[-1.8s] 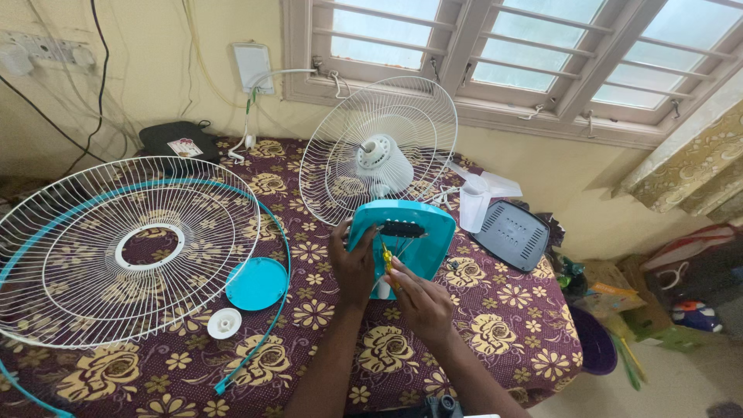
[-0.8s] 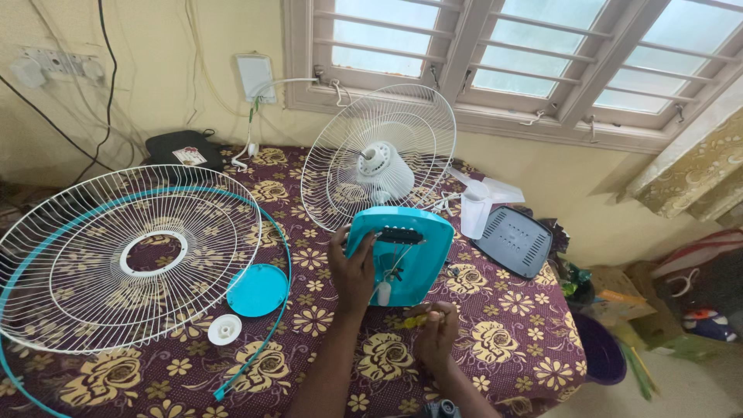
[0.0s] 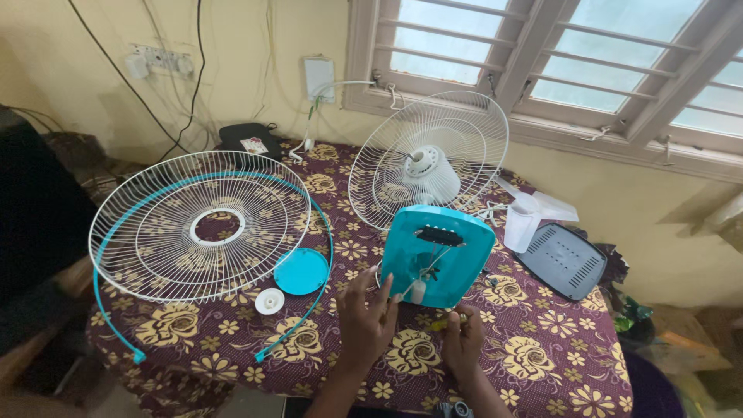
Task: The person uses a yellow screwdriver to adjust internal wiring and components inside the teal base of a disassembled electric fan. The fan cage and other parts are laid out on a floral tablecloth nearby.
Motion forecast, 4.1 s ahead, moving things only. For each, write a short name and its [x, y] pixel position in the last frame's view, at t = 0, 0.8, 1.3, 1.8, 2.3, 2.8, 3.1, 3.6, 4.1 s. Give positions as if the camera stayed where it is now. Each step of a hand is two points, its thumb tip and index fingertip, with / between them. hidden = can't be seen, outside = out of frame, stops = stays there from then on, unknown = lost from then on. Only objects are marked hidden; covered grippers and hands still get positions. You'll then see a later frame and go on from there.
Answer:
yellow screwdriver: [442, 324] [447, 325] [428, 317] [373, 318] [338, 327] [365, 343] [410, 347] [451, 336] [458, 336]
left hand: [396, 300]/[389, 276] [327, 318]/[283, 283] [339, 327]/[336, 301] [320, 332]/[336, 317] [316, 329]/[321, 312] [335, 319]/[334, 311] [368, 318]/[365, 313] [423, 300]/[420, 293] [422, 309]/[419, 289]
right hand: [455, 314]/[452, 312] [444, 314]/[452, 319] [433, 316]/[433, 305] [360, 319]/[360, 307] [329, 336]/[333, 325] [355, 356]/[354, 345] [398, 350]/[391, 337] [431, 322]/[432, 318] [451, 318]/[445, 308]

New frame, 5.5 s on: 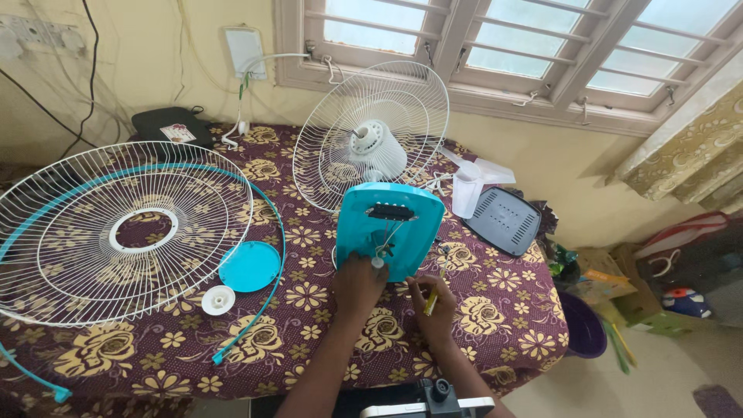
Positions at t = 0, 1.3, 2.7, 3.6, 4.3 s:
yellow screwdriver: [432, 300] [423, 302] [425, 283] [407, 311] [387, 303]
white wired fan capacitor: [377, 264] [387, 276] [389, 265] [377, 266] [377, 266]
left hand: [386, 266]/[368, 272] [387, 259]/[375, 264] [372, 263]/[365, 253] [346, 271]/[329, 257] [354, 259]/[339, 263]
right hand: [410, 282]/[416, 283] [399, 289]/[402, 281] [397, 271]/[410, 272] [381, 296]/[393, 296] [366, 285]/[379, 293]

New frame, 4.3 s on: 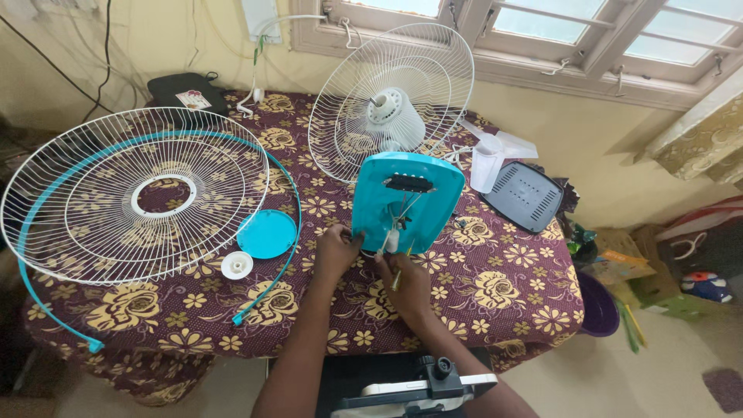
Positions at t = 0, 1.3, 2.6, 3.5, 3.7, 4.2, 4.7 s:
yellow screwdriver: [398, 276] [409, 245] [371, 258] [394, 262] [393, 262] [390, 264] [444, 269]
left hand: [365, 233]/[350, 236] [293, 243]/[333, 226] [354, 222]/[345, 237] [353, 222]/[344, 241] [352, 225]/[343, 242] [362, 230]/[343, 238] [379, 251]/[374, 243]
right hand: [378, 259]/[391, 267] [398, 231]/[383, 226] [366, 258]/[373, 256] [389, 263]/[397, 251] [388, 260]/[393, 250] [385, 268]/[388, 251] [453, 252]/[432, 242]

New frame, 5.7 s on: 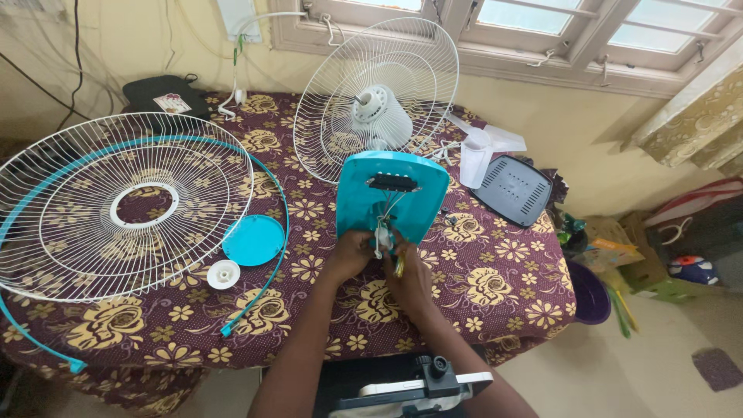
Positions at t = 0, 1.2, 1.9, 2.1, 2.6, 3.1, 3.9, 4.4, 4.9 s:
yellow screwdriver: [399, 264] [417, 253] [415, 252] [415, 252] [414, 250] [415, 252] [416, 251] [415, 252] [413, 265]
white wired fan capacitor: [383, 238] [387, 229] [390, 227] stops
left hand: [382, 250]/[383, 244] [384, 230]/[384, 231] [388, 228]/[383, 236] [382, 227]/[367, 235] [387, 241]/[396, 249] [391, 230]/[397, 238] [377, 230]/[388, 226] [383, 228]/[390, 227] [380, 225]/[398, 224]
right hand: [386, 254]/[401, 251] [395, 240]/[411, 240] [395, 237]/[411, 240] [394, 237]/[410, 240] [395, 238]/[411, 239] [398, 238]/[414, 241] [397, 237]/[413, 240] [395, 240]/[412, 241] [391, 254]/[401, 254]

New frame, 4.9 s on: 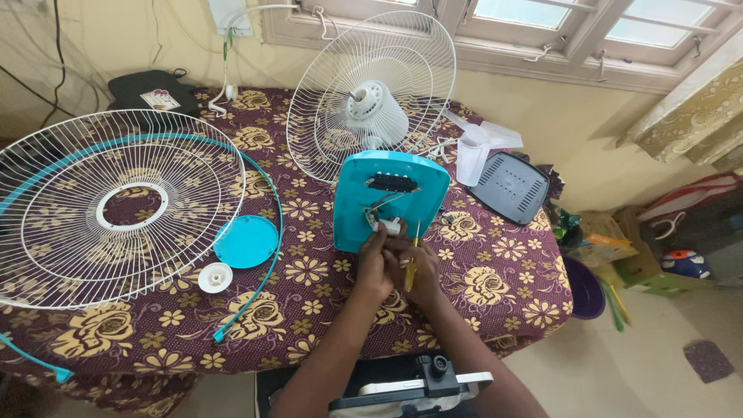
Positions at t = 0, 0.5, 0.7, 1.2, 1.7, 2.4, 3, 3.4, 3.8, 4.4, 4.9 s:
yellow screwdriver: [411, 267] [405, 271] [404, 274] [409, 277] [430, 263] [426, 252] stops
right hand: [389, 256]/[399, 256] [385, 263]/[400, 263] [389, 266]/[397, 264] [393, 266]/[400, 269] [405, 243]/[424, 250] [404, 230]/[425, 237] [403, 229]/[424, 238] [401, 230]/[418, 238] [399, 230]/[406, 228] [399, 228]/[412, 239] [399, 228]/[421, 240]

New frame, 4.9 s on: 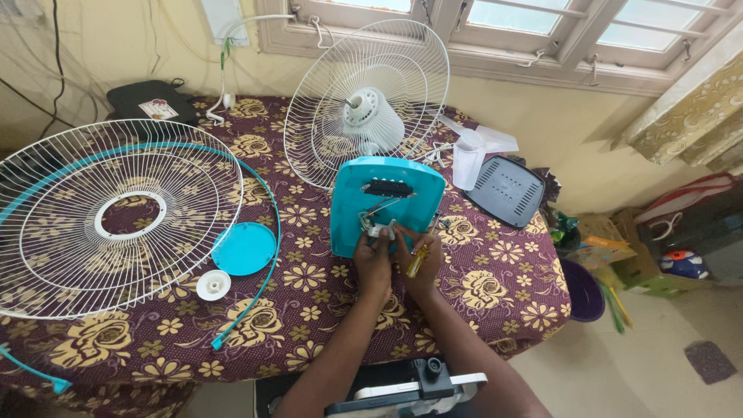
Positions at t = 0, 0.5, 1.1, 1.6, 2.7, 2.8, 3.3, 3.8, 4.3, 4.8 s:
right hand: [396, 233]/[417, 244] [396, 231]/[417, 240] [396, 230]/[411, 239] [390, 228]/[405, 234] [392, 227]/[407, 238] [392, 228]/[408, 237] [415, 250]/[416, 234] [407, 262]/[413, 259] [402, 259]/[406, 255] [402, 258]/[406, 254]

